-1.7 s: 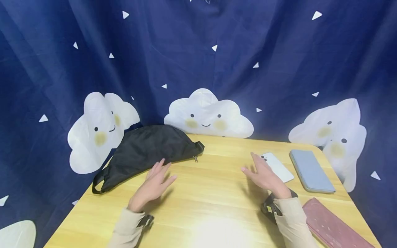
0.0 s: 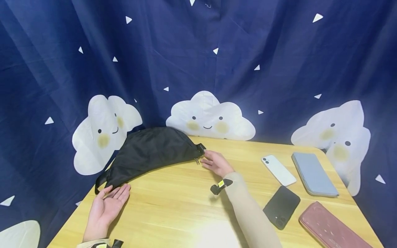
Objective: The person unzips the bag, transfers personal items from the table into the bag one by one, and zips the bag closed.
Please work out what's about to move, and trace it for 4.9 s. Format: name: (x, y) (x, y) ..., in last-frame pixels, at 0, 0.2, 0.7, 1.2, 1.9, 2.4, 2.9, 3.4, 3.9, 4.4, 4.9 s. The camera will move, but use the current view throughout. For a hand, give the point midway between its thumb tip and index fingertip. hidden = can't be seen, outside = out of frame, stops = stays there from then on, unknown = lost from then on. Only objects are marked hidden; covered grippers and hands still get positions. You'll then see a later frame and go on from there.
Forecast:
black zippered waist bag: (153, 150) (153, 151) (152, 151) (152, 151) (155, 152) (160, 153) (167, 153) (173, 154) (180, 155) (187, 156) (188, 157)
left hand: (113, 187) (112, 187) (106, 186) (102, 186) (105, 186) (109, 187) (116, 186) (121, 187) (129, 187) (136, 192) (148, 195)
right hand: (203, 152) (200, 151) (197, 150) (197, 152) (201, 156) (207, 159) (214, 162) (222, 164) (230, 166) (235, 164) (240, 163)

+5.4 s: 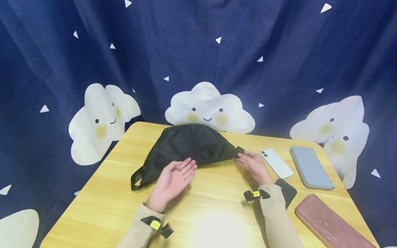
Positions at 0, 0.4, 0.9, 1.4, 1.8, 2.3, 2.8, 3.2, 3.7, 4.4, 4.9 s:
left hand: (185, 162) (222, 160) (229, 162) (230, 162) (232, 162) (233, 162) (232, 162) (231, 162) stops

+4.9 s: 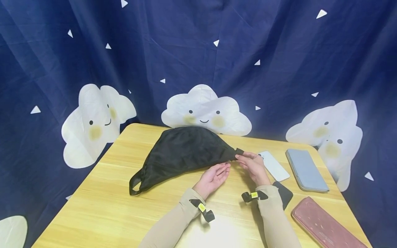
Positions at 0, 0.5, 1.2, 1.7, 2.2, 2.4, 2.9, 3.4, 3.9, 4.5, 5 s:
left hand: (225, 165) (223, 164) (221, 166) (218, 167) (217, 167) (217, 167) (215, 168) (213, 169) (211, 169) (208, 170) (207, 171)

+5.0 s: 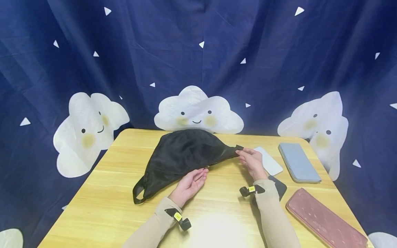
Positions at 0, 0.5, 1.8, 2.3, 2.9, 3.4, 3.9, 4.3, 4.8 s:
left hand: (202, 170) (201, 171) (198, 171) (195, 172) (193, 173) (191, 174) (188, 176) (185, 178) (183, 179)

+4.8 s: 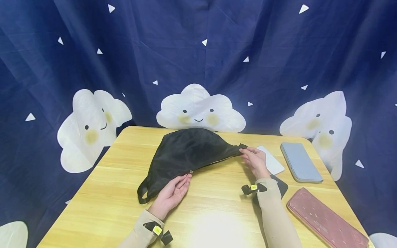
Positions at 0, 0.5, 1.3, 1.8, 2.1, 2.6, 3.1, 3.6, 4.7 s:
left hand: (184, 177) (184, 177) (180, 178) (180, 179) (178, 179) (173, 181) (169, 182) (165, 184) (157, 188)

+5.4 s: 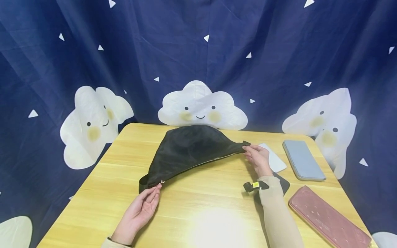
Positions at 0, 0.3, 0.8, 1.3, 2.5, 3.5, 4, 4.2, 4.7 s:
left hand: (153, 188) (152, 189) (148, 190) (147, 193) (190, 156) (178, 176) (178, 174) (177, 172) (178, 170)

